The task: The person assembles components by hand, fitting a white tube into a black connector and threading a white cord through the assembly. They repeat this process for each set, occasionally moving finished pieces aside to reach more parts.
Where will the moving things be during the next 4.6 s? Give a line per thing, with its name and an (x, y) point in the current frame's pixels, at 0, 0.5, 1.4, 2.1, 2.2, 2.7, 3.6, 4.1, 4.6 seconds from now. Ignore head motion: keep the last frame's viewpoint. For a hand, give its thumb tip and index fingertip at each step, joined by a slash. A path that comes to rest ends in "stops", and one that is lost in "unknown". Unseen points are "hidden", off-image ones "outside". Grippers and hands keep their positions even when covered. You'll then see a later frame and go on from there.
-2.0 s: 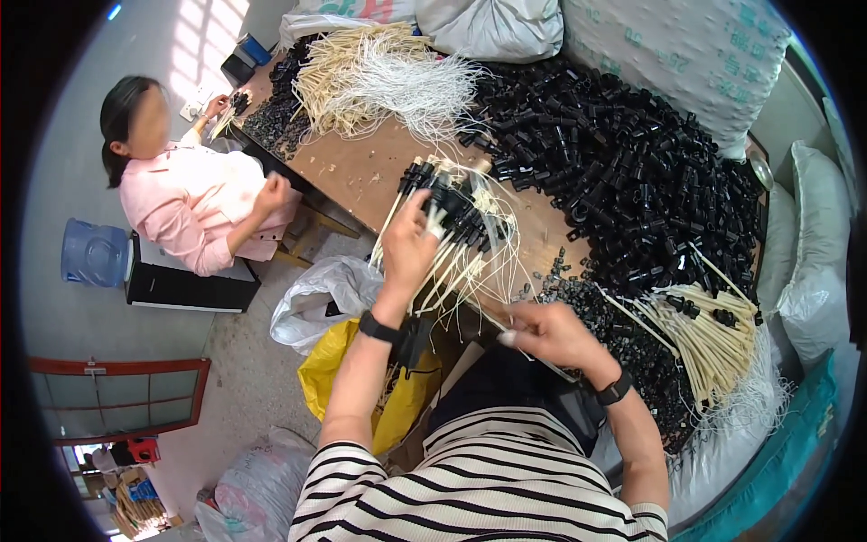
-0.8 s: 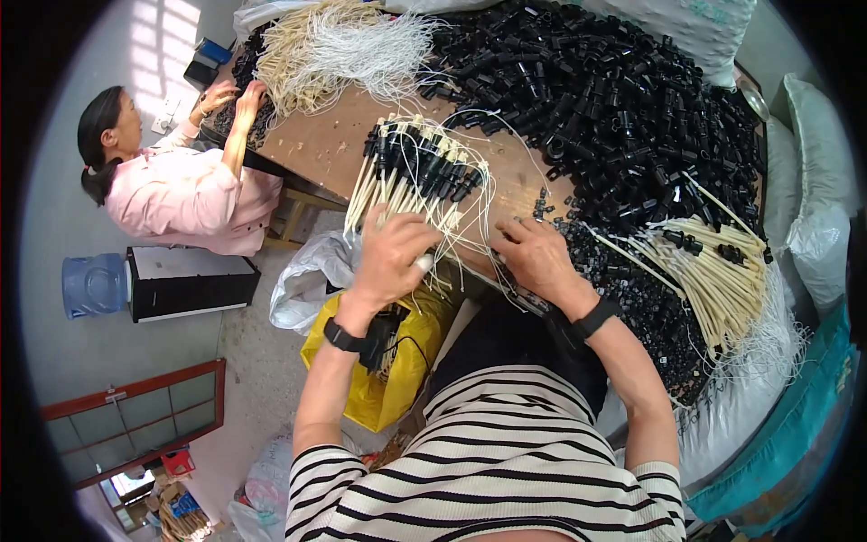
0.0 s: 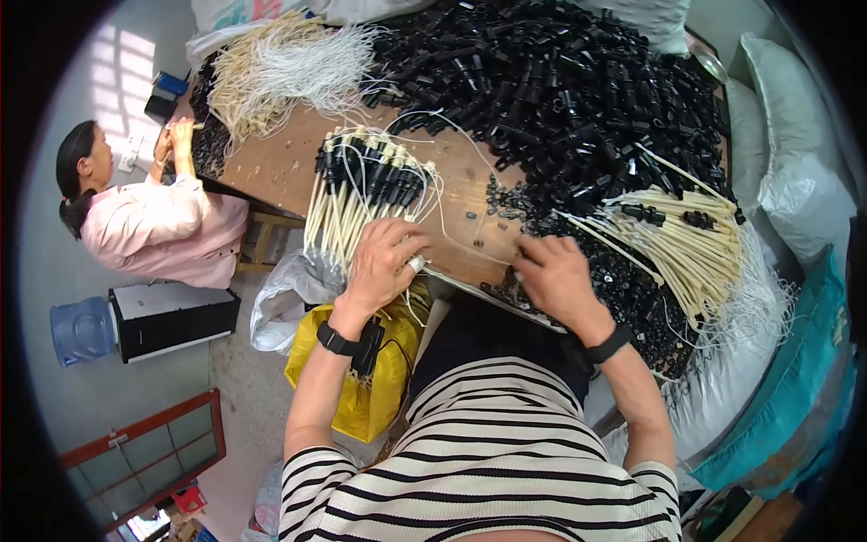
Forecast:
cream tube with white cord: (614, 248) (606, 245) (623, 247) (574, 270) (567, 271) (564, 274) (519, 259) (507, 279) (508, 284)
black plastic connector: hidden (494, 159) (575, 233) (520, 231) (522, 243) (544, 263) (528, 257) (536, 278) (533, 283)
left hand: (416, 256)/(425, 239) (464, 189)/(487, 159) (568, 243)/(580, 218) (524, 243)/(529, 230) (520, 250)/(530, 241) (542, 264)/(560, 259) (521, 267)/(535, 249) (524, 276)/(545, 258) (532, 285)/(537, 284)
right hand: (526, 275)/(518, 260) (630, 271)/(631, 255) (635, 289)/(633, 271) (594, 295)/(588, 273) (593, 298)/(588, 279) (584, 287)/(586, 260) (567, 276)/(566, 269) (554, 282)/(551, 272) (545, 288)/(541, 280)

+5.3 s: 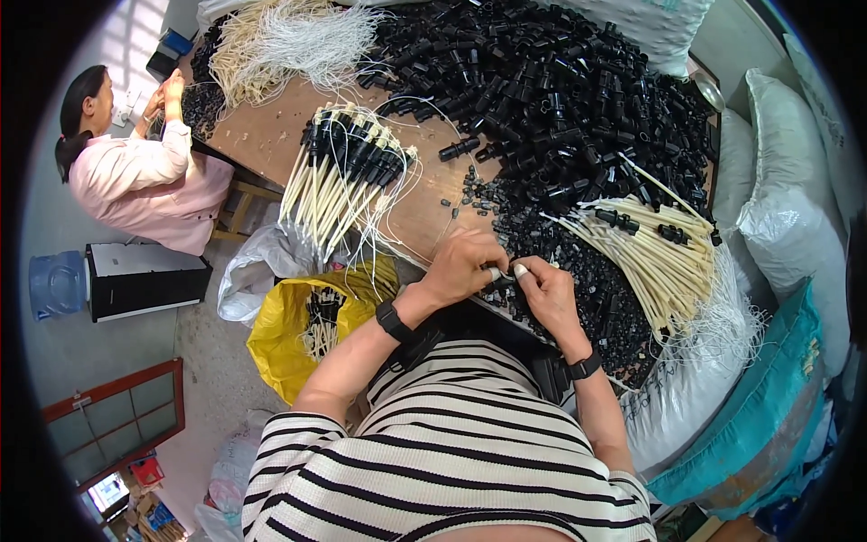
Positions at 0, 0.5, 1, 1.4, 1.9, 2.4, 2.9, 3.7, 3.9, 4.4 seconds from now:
cream tube with white cord: (481, 275) (481, 278) (485, 282) (493, 274) (494, 275) (495, 274) (480, 256) (490, 257) (496, 262) (459, 261)
black plastic connector: (501, 275) (502, 278) (510, 280) (521, 274) (522, 276) (522, 274) (525, 269) (514, 265) (522, 271) (505, 271)
left hand: (492, 273)/(498, 266) (490, 275)/(496, 269) (452, 208)/(465, 193) (443, 206)/(448, 192) (458, 205)/(466, 186) (449, 199)/(460, 184) (526, 280)/(552, 269) (505, 261)/(512, 250) (514, 271)/(531, 252) (505, 271)/(512, 264)
right hand: (519, 269)/(514, 264) (516, 272)/(510, 266) (525, 272)/(521, 273) (535, 264)/(529, 268) (536, 266)/(529, 268) (535, 266)/(530, 270) (532, 260)/(525, 256) (526, 270)/(528, 259) (540, 276)/(538, 264) (524, 279)/(528, 268)

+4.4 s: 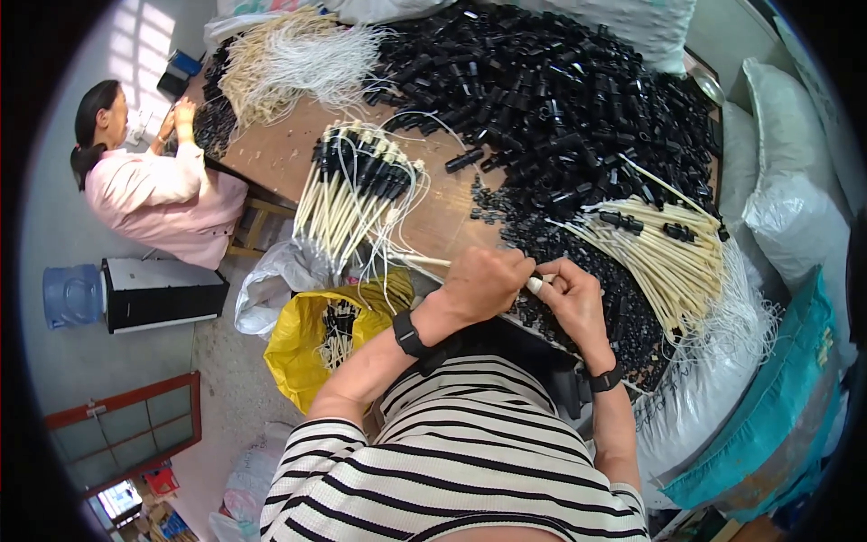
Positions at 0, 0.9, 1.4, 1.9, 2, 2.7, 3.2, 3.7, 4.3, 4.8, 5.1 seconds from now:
cream tube with white cord: (467, 270) (381, 217) (381, 217) (381, 217) (381, 217) (381, 217) (381, 217) (381, 217) hidden hidden hidden
black plastic connector: (512, 278) (400, 184) (400, 184) (400, 184) (400, 184) (400, 184) (400, 184) (400, 184) hidden hidden hidden
cream tube with white cord: hidden (610, 256) (599, 252) (551, 271) (547, 268) (522, 275) (495, 257) (478, 258) (498, 272) (499, 284) (507, 276)
black plastic connector: (463, 160) (460, 156) (490, 226) (504, 252) (500, 248) (500, 270) (516, 247) (503, 257) (516, 274) (529, 283) (534, 278)
left hand: (513, 278)/(519, 271) (459, 169)/(455, 156) (490, 238)/(501, 218) (500, 263)/(516, 243) (498, 263)/(512, 242) (514, 282)/(539, 262) (518, 256)/(524, 253) (487, 265)/(511, 245) (508, 273)/(519, 262) (466, 221)/(477, 202) (458, 217)/(470, 204)
right hand: (532, 285)/(537, 274) (638, 289)/(640, 280) (613, 261)/(612, 245) (552, 281)/(551, 263) (549, 282)/(549, 265) (565, 270)/(566, 248) (525, 287)/(525, 270) (539, 273)/(537, 261) (526, 282)/(525, 268) (546, 274)/(542, 275) (549, 271)/(545, 271)

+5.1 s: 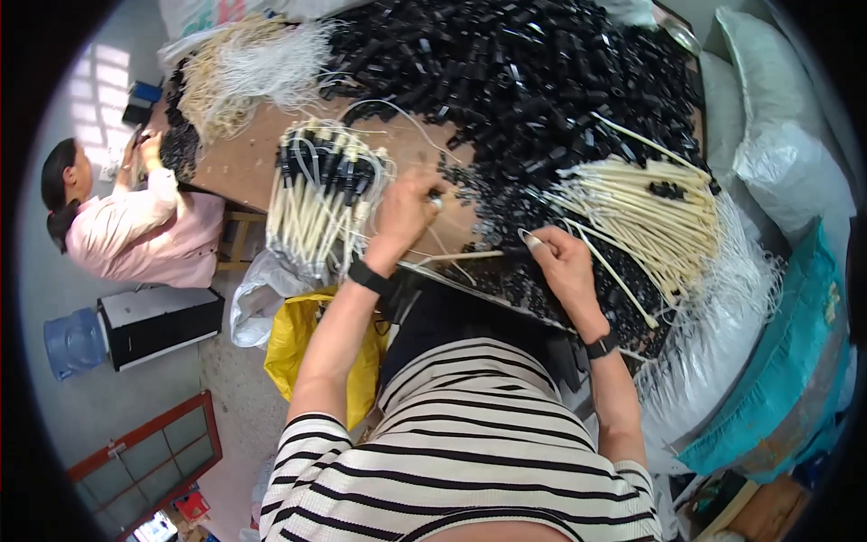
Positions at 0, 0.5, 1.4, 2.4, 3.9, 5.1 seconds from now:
cream tube with white cord: (488, 253) (494, 249) (482, 241) (489, 233) (350, 219) (358, 215)
black plastic connector: (516, 252) (521, 248) (507, 242) (506, 237) (364, 174) (380, 182)
cream tube with white cord: (614, 272) (614, 272) (614, 272) (614, 272) (614, 272) (573, 240)
left hand: (430, 199)/(441, 183) (508, 245)/(525, 235) (499, 232)/(510, 221) (495, 231)/(501, 221) (375, 183)/(363, 165) (460, 186)/(472, 159)
right hand: (530, 243)/(527, 244) (517, 228)/(513, 229) (515, 237)/(511, 235) (515, 245)/(516, 233) (517, 272)/(517, 246) (558, 229)/(559, 217)

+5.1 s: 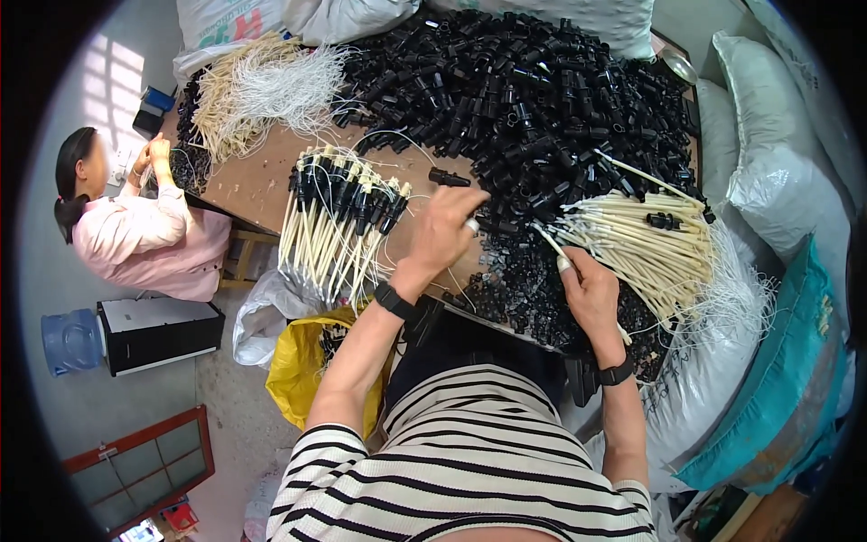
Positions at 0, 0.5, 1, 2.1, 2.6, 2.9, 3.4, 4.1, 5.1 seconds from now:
cream tube with white cord: (576, 271) (567, 273) (531, 275) (486, 267) (499, 284) (499, 292) (505, 289) (505, 284) (500, 276)
black plastic connector: (477, 207) (490, 226) (500, 264) (498, 266) (502, 283) (509, 294) (524, 289) (525, 284) (527, 276)
left hand: (469, 218)/(481, 192) (482, 231)/(481, 216) (498, 269)/(517, 261) (481, 274)/(502, 253) (497, 290)/(516, 273) (495, 289)/(501, 289) (426, 220)/(429, 207) (442, 205)/(455, 194) (517, 263)/(521, 258)
right hand: (562, 261)/(562, 248) (555, 263)/(554, 248) (578, 294)/(582, 261) (532, 278)/(530, 268) (518, 293)/(516, 282) (509, 296)/(505, 285) (539, 280)/(536, 279) (541, 275)/(537, 276) (526, 269)/(521, 268)

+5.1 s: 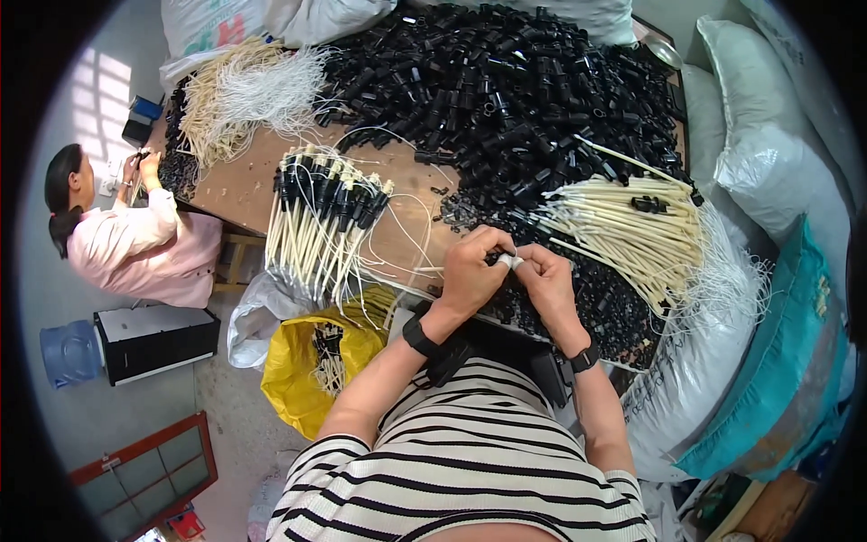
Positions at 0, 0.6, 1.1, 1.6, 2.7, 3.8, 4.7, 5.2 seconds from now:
cream tube with white cord: (488, 268) (498, 272) (502, 268) (504, 267) (356, 238) stops
black plastic connector: (515, 268) (518, 272) (519, 269) (492, 265) (375, 196) (378, 206) stops
cream tube with white cord: hidden hidden hidden hidden hidden (524, 261) (436, 242) (452, 263)
black plastic connector: hidden hidden hidden hidden hidden (475, 237) (450, 232) (477, 251)
left hand: (504, 255)/(508, 249) (501, 254)/(506, 249) (495, 254)/(500, 247) (491, 272)/(506, 253) (376, 202)/(365, 171) (473, 245)/(495, 226) (463, 246)/(469, 233) (474, 269)/(484, 250)
right hand: (513, 260)/(509, 260) (515, 271)/(516, 269) (518, 275)/(523, 268) (533, 288)/(510, 265) (510, 302)/(505, 278) (535, 278)/(528, 261) (596, 275)/(598, 282) (511, 273)/(511, 264)

